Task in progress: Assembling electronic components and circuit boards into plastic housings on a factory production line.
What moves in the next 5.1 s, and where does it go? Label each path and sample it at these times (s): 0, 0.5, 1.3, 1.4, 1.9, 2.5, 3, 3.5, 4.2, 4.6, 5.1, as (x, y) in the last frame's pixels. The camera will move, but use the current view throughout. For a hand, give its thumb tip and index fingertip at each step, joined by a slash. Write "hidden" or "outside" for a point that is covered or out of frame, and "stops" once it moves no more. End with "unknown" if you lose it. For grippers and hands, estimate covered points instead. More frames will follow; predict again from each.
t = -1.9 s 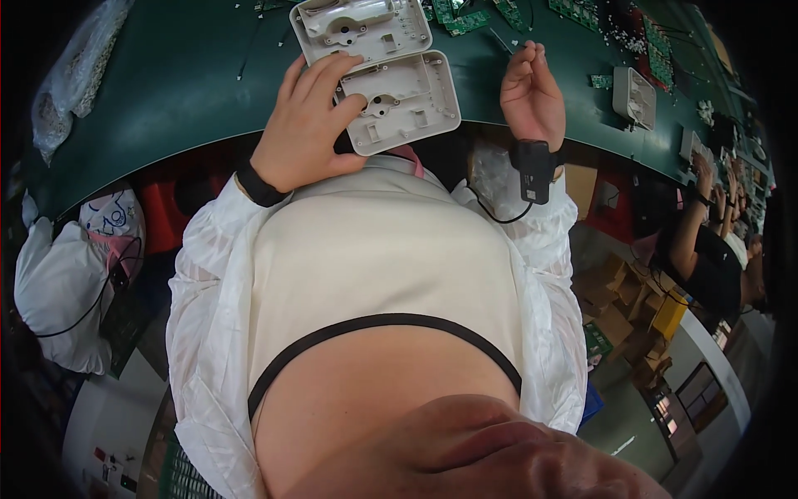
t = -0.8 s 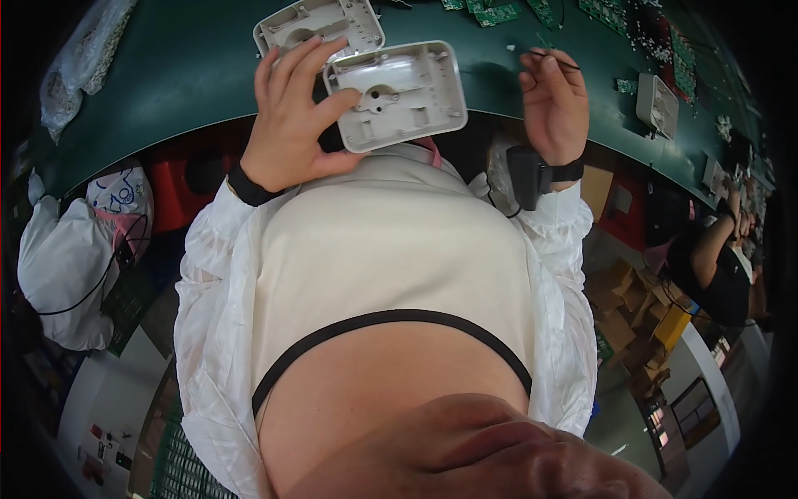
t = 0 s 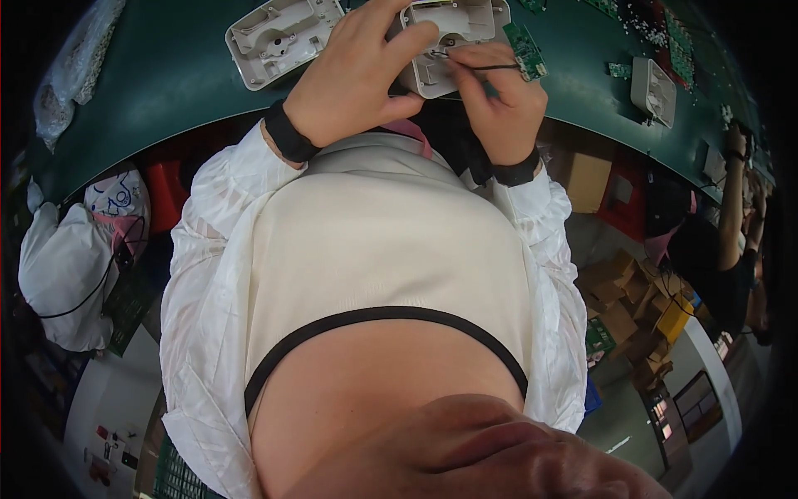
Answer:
white plastic housing: (454, 41) (455, 44) (454, 40) (457, 43) (459, 49) (450, 47) (460, 44) (590, 94) (615, 63) (633, 86) (679, 126)
white plastic housing: (653, 91) (653, 91) (653, 91) (653, 91) (653, 91) (653, 91) (653, 91) (653, 91) (653, 91) (679, 119) (705, 151)
small green circuit board with wire: (525, 51) (511, 37) (485, 70) (482, 75) (464, 98) (450, 107) (449, 106) (585, 145) (612, 101) (629, 121) hidden
small green circuit board with wire: hidden hidden hidden hidden hidden hidden hidden hidden (651, 23) (611, 155) (367, 80)
left hand: (414, 95)/(433, 23) (420, 96)/outside (424, 98)/outside (427, 98)/outside (426, 99)/outside (427, 112)/(408, 3) (423, 99)/outside (599, 35)/(608, 24) (643, 13)/(664, 11) (600, 71)/(642, 67) (320, 61)/(347, 31)
right hand: (461, 64)/(458, 54) (460, 67)/(462, 56) (498, 82)/(501, 64) (476, 95)/(474, 76) (469, 112)/(473, 96) (455, 110)/(462, 100) (471, 112)/(456, 91) (596, 155)/(591, 133) (621, 108)/(621, 93) (638, 127)/(638, 111) (682, 151)/(682, 138)

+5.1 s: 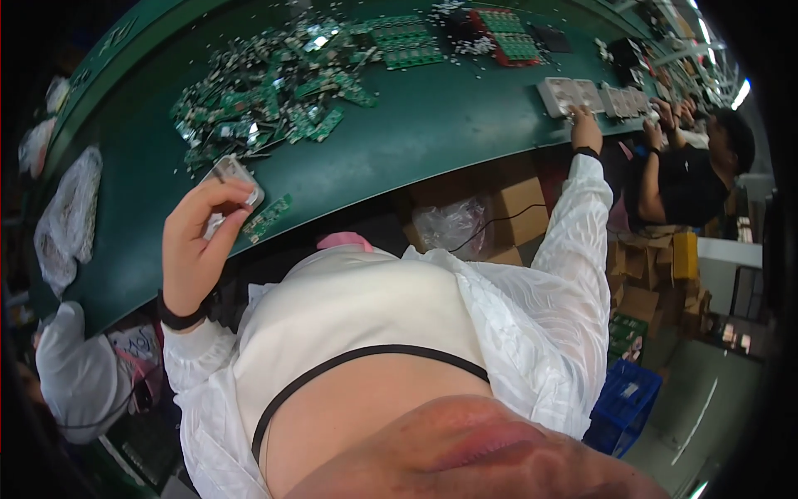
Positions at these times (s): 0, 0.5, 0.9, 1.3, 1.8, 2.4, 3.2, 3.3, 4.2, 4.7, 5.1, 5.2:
white plastic housing: (232, 185) (232, 185) (232, 185) (269, 197) (326, 170) (315, 169) (298, 169) (300, 168) (294, 176) (315, 160) (505, 93) (516, 92)
small green circuit board with wire: (267, 218) (315, 249) (345, 98) (395, 113) (370, 144) (368, 144) (350, 139) (351, 149) (321, 219) (344, 208) (513, 127) (527, 123)
left hand: (240, 216)/(245, 196) (307, 231)/(325, 207) (227, 242)/(183, 194) (259, 237)/(210, 180) (316, 210)/(289, 146) (324, 197)/(265, 152) (312, 205)/(258, 149) (313, 205)/(263, 145) (305, 216)/(269, 152) (328, 207)/(290, 144) (343, 160)/(343, 105) (362, 126)/(365, 76)
right hand: (572, 115)/(565, 104) (326, 185)/(305, 188) (378, 144)/(370, 138) (352, 155)/(346, 147) (336, 181)/(330, 173) (333, 177)/(329, 172) (368, 155)/(363, 140) (362, 162)/(351, 149) (323, 220)/(322, 204) (351, 202)/(346, 194) (513, 122)/(514, 120) (527, 116)/(528, 114)

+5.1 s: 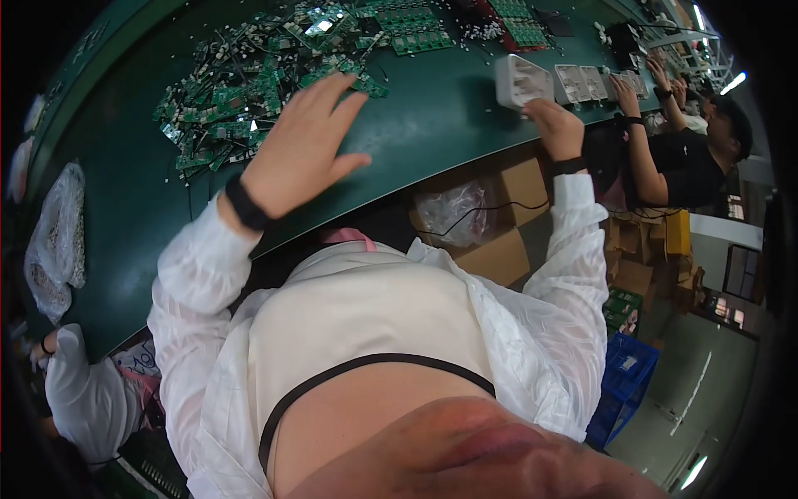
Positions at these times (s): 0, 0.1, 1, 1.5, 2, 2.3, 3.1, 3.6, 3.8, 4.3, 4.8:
white plastic housing: (525, 85) (532, 83) (544, 85) stops
green circuit board panel: (413, 26) (413, 26) (398, 15) (475, 5) (394, 148) (370, 164) (366, 154) (352, 161) stops
bundle of black wires with white plugs: (476, 22) (476, 22) (476, 22) (476, 22) (476, 22) outside outside (469, 44) (364, 72) (278, 192) (289, 223)
left hand: (362, 155)/(361, 95) (379, 117)/(382, 63) (359, 82)/(360, 41) (374, 89)/(385, 48) (363, 147)/(375, 135) (347, 176)/(358, 162) (334, 177)/(318, 183) (375, 90)/(378, 93) (380, 69)/(400, 74) (270, 144)/(301, 149) (304, 191)/(336, 219)
right hand: (526, 111)/(527, 109) (538, 105)/(539, 102) (394, 43)/(420, 25) (492, 18)/(491, 10) (444, 73)/(431, 74) (436, 15)/(460, 15) (483, 0)/(489, 2) (464, 27)/(461, 32) (383, 92)/(380, 90) (401, 145)/(398, 122) (343, 180)/(336, 165)

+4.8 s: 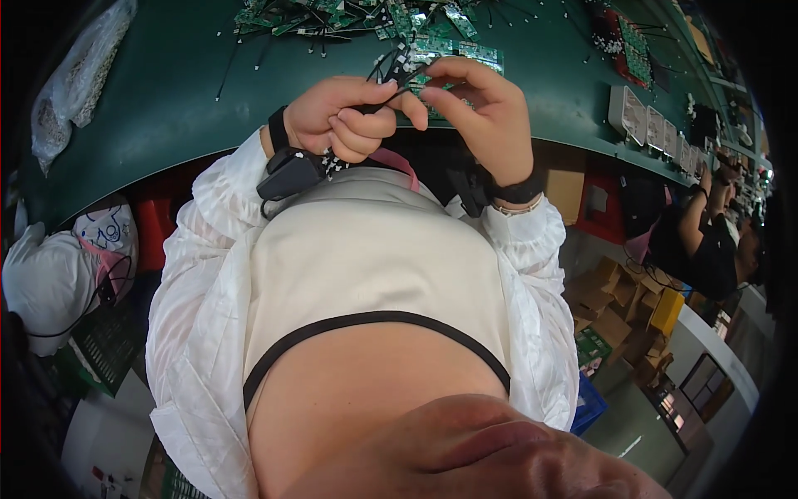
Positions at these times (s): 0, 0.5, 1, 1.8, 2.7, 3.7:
green circuit board panel: (459, 62) (459, 62) (459, 62) (452, 77) (433, 82) (436, 85)
bundle of black wires with white plugs: (370, 105) (384, 92) (381, 74) (366, 84) (403, 72) (397, 71)
black wire with white plugs: (410, 76) (419, 75) (433, 100) (500, 94) (547, 96) (493, 50)
left hand: (392, 84)/(418, 127) (398, 93)/(426, 128) (410, 64)/(416, 85) (395, 70)/(393, 92) (445, 69)/(456, 84) (438, 67)/(445, 85)
right hand: (438, 94)/(436, 75) (433, 93)/(429, 84) (466, 111)/(461, 102) (503, 100)/(500, 93) (547, 110)/(548, 101) (497, 63)/(503, 60)

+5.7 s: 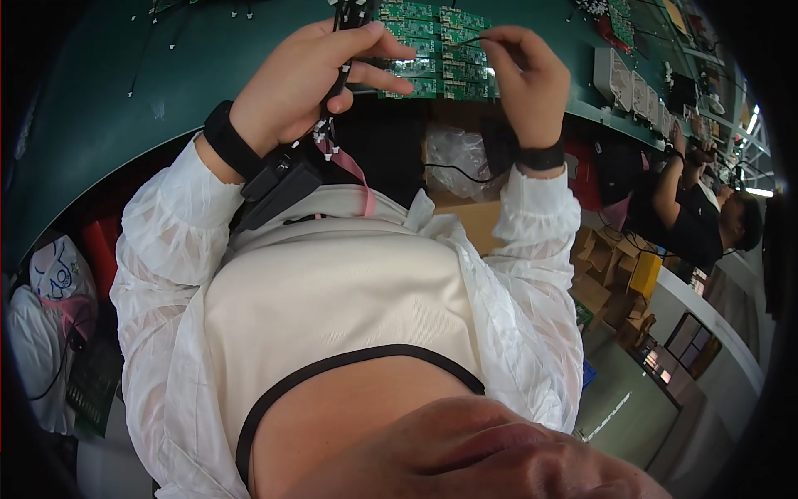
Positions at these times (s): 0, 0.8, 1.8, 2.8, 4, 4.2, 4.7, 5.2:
bundle of black wires with white plugs: (342, 65) (347, 73) (331, 68) (317, 63) (337, 76) (339, 78) (337, 78) (338, 71)
black wire with white plugs: (474, 40) (483, 41) (465, 19) (463, 9) stops
black wire with white plugs: hidden hidden hidden (429, 66) (488, 47) (481, 43) (455, 22) (451, 18)
left hand: (380, 26)/(398, 48) (390, 40)/(396, 65) (373, 38)/(386, 65) (351, 15)/(371, 46) (378, 38)/(397, 63) (377, 37)/(397, 62) (373, 38)/(395, 65) (379, 39)/(399, 66)
right hand: (485, 51)/(486, 33) (465, 32)/(465, 26) (453, 34)/(456, 26) (474, 82)/(467, 66) (460, 48)/(458, 41) (462, 48)/(456, 41) (460, 42)/(463, 33) (487, 45)/(489, 33)

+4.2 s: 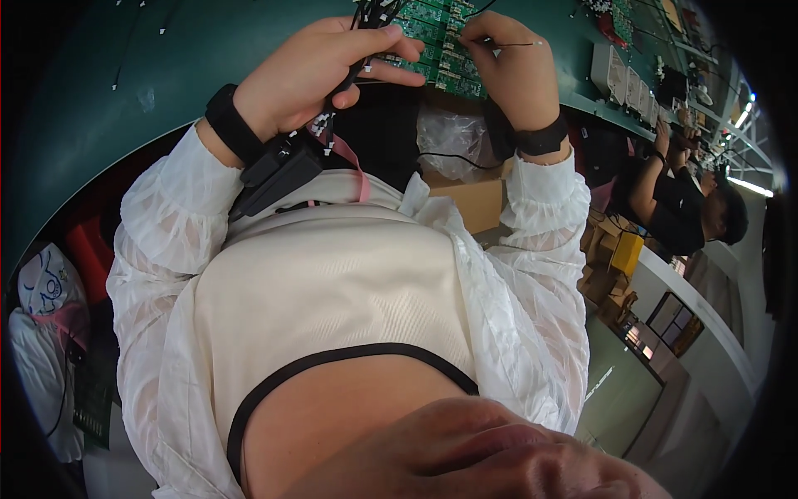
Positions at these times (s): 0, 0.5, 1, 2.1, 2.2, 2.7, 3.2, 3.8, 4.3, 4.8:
bundle of black wires with white plugs: (350, 66) (349, 67) (352, 59) (343, 62) (342, 61) (337, 67) (338, 66) (356, 65) (323, 62) (336, 67)
black wire with white plugs: (505, 45) (479, 21) (479, 18) (479, 18) (479, 18) (479, 18) hidden hidden hidden hidden
black wire with white plugs: hidden hidden hidden (496, 32) (501, 29) (425, 23) (460, 23) (465, 21) stops
black wire with white plugs: hidden hidden hidden hidden hidden hidden hidden (420, 28) (493, 84) (488, 121)
left hand: (395, 26)/(410, 52) (391, 27)/(409, 55) (400, 30)/(415, 57) (383, 20)/(400, 46) (381, 18)/(402, 41) (376, 20)/(400, 40) (374, 21)/(395, 43) (404, 43)/(417, 66) outside/(393, 17) (376, 23)/(404, 42)
right hand: (471, 40)/(467, 32) (470, 33)/(474, 25) (498, 40)/(502, 28) (480, 61)/(481, 51) (471, 61)/(474, 50) (460, 50)/(465, 44) (464, 54)/(467, 43) (445, 41)/(447, 18) (512, 74)/(510, 66) (462, 82)/(460, 73)

